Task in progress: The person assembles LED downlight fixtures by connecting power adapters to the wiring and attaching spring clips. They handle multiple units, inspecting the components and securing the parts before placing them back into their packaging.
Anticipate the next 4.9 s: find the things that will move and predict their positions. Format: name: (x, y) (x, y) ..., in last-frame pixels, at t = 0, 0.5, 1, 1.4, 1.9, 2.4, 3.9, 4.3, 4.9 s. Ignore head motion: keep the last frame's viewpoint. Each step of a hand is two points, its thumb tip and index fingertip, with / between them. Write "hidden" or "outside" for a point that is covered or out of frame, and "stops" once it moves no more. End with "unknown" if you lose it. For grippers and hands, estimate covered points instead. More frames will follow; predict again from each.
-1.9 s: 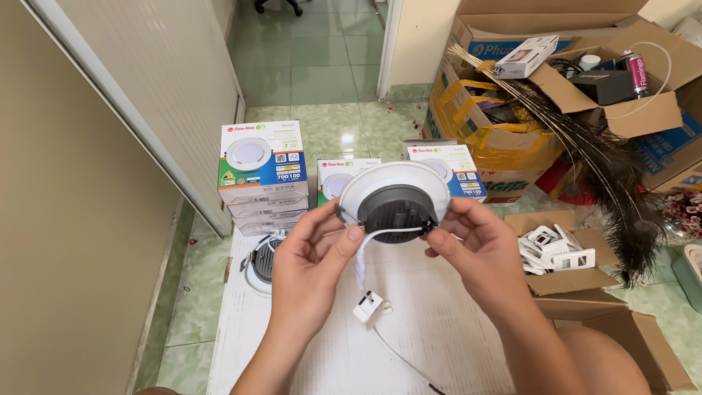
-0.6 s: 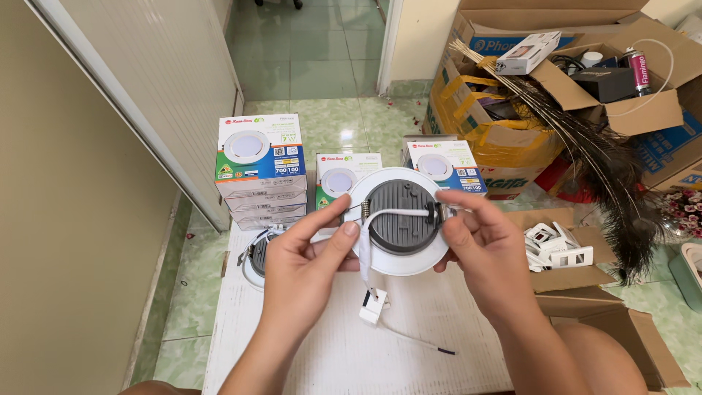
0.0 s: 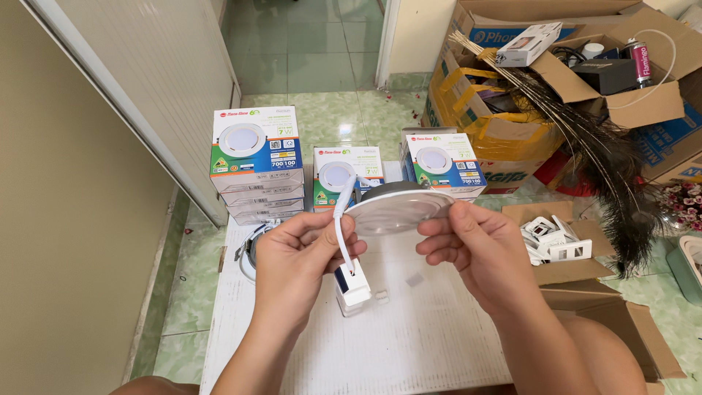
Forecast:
round white LED downlight: (399, 207) (397, 200) (404, 201) (392, 195) (422, 210) (406, 196) (362, 223) (422, 204) (444, 211)
white LED driver with dark blue ends: (352, 287) (354, 279) (372, 284) (372, 284) (460, 246) (398, 290) (403, 340) (378, 303) (417, 323)
left hand: (346, 224)/(342, 221) (349, 223)/(345, 198) (368, 237)/(370, 217) (361, 231)/(365, 216) (441, 272)/(429, 257) (391, 240)/(379, 224) (383, 254)/(393, 218) (378, 238)/(377, 237) (449, 345)/(419, 316)
right hand: (454, 207)/(439, 225) (471, 206)/(438, 190) (452, 220)/(460, 173) (433, 223)/(417, 219) (415, 229)/(387, 225) (424, 229)/(421, 231) (369, 296)/(384, 261) (465, 238)/(456, 236) (469, 239)/(466, 241)

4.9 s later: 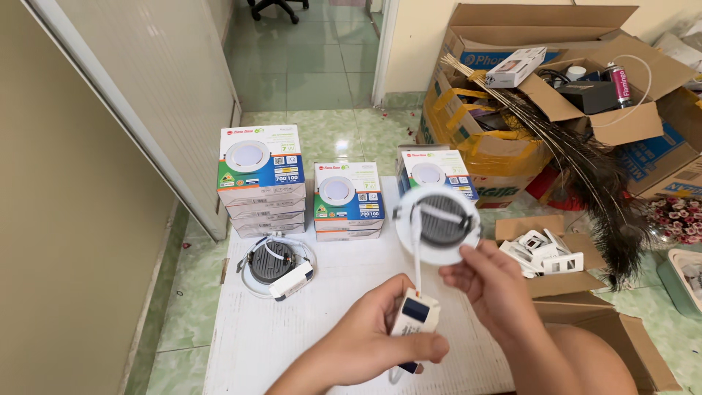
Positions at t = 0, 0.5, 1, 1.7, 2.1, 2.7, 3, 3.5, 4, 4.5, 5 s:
round white LED downlight: (439, 223) (422, 270) (406, 286) stops
white LED driver with dark blue ends: (415, 327) (423, 313) (408, 311) (410, 327) (422, 335) (429, 334) (429, 330) (437, 330) (436, 330) (430, 330) (423, 329)
left hand: (446, 347)/(417, 321) (418, 290)/(440, 290) (390, 297)/(420, 285) (395, 311)/(420, 308) (408, 324)/(426, 304) (416, 327)/(422, 309) (416, 331)/(417, 303) (421, 333)/(418, 305) (421, 333)/(419, 307) (413, 332)/(419, 305) (421, 337)/(416, 305)
right hand: (463, 249)/(460, 251) (446, 297)/(452, 300) (437, 325)/(437, 292) (419, 364)/(423, 335) (415, 365)/(432, 344) (438, 351)/(424, 360) (447, 343)/(431, 368) (456, 340)/(426, 334) (454, 342)/(423, 333) (449, 343)/(417, 342) (443, 344)/(409, 346)

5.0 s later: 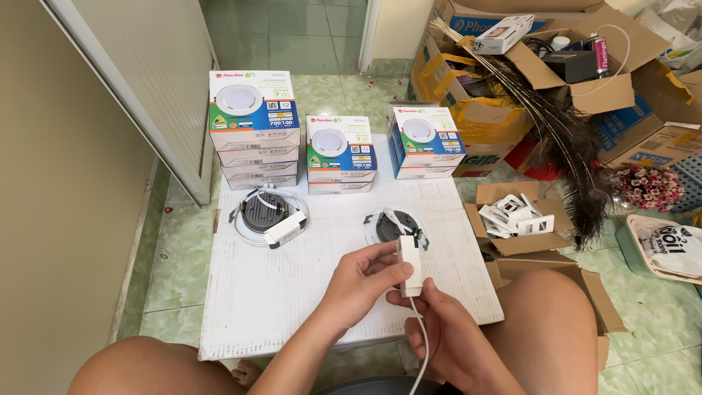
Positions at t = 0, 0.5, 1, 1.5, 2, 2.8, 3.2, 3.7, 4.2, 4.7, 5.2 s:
white LED driver with dark blue ends: (410, 266) (409, 266) (406, 264) (403, 261) (400, 261) (390, 247) (395, 255) (400, 259) (428, 228) (360, 215) (379, 221)
left hand: (409, 267)/(404, 245) (404, 264)/(412, 249) (402, 264)/(409, 247) (414, 267)/(397, 253) (415, 265)/(391, 249) (382, 247)/(404, 240) (407, 258)/(398, 238) (412, 270)/(405, 249) (417, 271)/(401, 235) (344, 221)/(349, 220) (363, 226)/(369, 213)
right hand: (428, 279)/(397, 283) (426, 283)/(408, 292) (410, 293)/(409, 276) (399, 294)/(411, 279) (401, 296)/(408, 269) (349, 392)/(340, 392) unknown

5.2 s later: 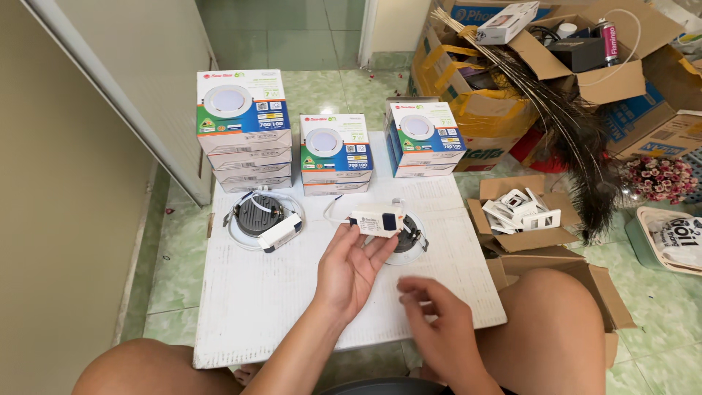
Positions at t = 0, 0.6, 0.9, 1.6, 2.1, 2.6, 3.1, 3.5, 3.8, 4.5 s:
round white LED downlight: (401, 235) (392, 229) (397, 230) (426, 232) (416, 242) (399, 240) (398, 246) (398, 281) (390, 287) (395, 288)
white LED driver with dark blue ends: (375, 223) (409, 250) (410, 256) (394, 255) (382, 255) (367, 246) (369, 250) (380, 264) (380, 266) (384, 271)
left hand: (359, 228)/(365, 215) (398, 256)/(401, 240) (396, 261)/(402, 246) (393, 254)/(358, 226) (378, 245)/(372, 220) (380, 248)/(349, 211) (392, 254)/(369, 218) (396, 280)/(393, 237) (395, 283)/(396, 240) (398, 285)/(398, 234)
right hand: (412, 300)/(403, 285) (414, 214)/(414, 193) (417, 218)/(407, 201) (453, 249)/(459, 208) (438, 260)/(452, 223) (417, 267)/(434, 218) (420, 268)/(433, 224) (467, 237)/(464, 213) (452, 242)/(441, 223) (435, 244)/(429, 220)

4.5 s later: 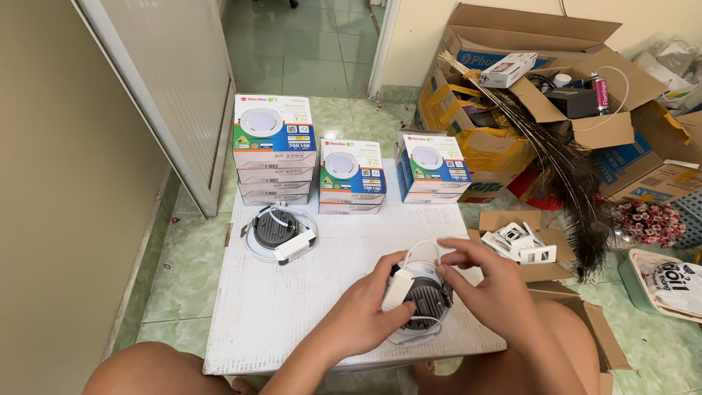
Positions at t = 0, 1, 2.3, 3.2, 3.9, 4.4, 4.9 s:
round white LED downlight: (420, 301) (412, 279) (416, 278) (464, 262) (476, 266) (464, 293) (385, 364)
white LED driver with dark blue ends: (397, 290) (377, 271) (386, 272) (440, 241) (463, 242) (438, 287) (352, 389)
downlight packaging box: (433, 160) (433, 160) (433, 160) (441, 158) (433, 161) (396, 325) (386, 311)
left hand: (411, 304)/(411, 255) (399, 277)/(395, 238) (408, 275)/(399, 240) (444, 168)/(422, 154) (441, 159)/(408, 131) (385, 295)/(380, 292) (372, 352)/(371, 345)
right hand: (443, 268)/(439, 245) (448, 300)/(446, 270) (432, 301)/(436, 260) (482, 291)/(486, 268) (495, 295)/(498, 270) (487, 321)/(485, 286) (428, 386)/(396, 335)

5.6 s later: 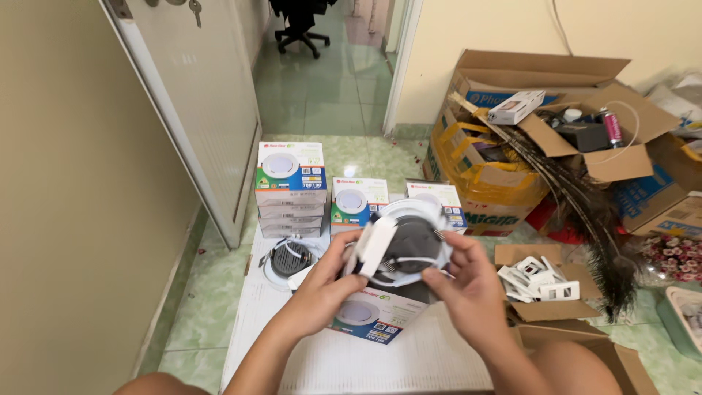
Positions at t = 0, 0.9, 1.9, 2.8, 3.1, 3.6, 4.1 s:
round white LED downlight: (409, 242) (358, 282) (350, 294) (348, 309) (344, 312) (332, 276) (391, 257)
white LED driver with dark blue ends: (373, 246) (322, 282) (314, 289) hidden hidden hidden hidden
downlight packaging box: (371, 312) (344, 325) (340, 331) (345, 330) (343, 328) (330, 294) (394, 268)
small white wire connector: (376, 300) (376, 300) (376, 300) (376, 300) (376, 300) (376, 300) (454, 219)
left hand: (361, 286)/(370, 242) (326, 307)/(312, 285) (318, 316)/(310, 288) (324, 327)/(327, 289) (327, 335)/(330, 292) (316, 305)/(321, 276) (376, 278)/(372, 243)
right hand: (424, 274)/(440, 239) (396, 293)/(391, 272) (393, 303)/(387, 289) (395, 311)/(374, 302) (404, 303)/(379, 304) (383, 314)/(374, 289) (449, 230)/(448, 205)

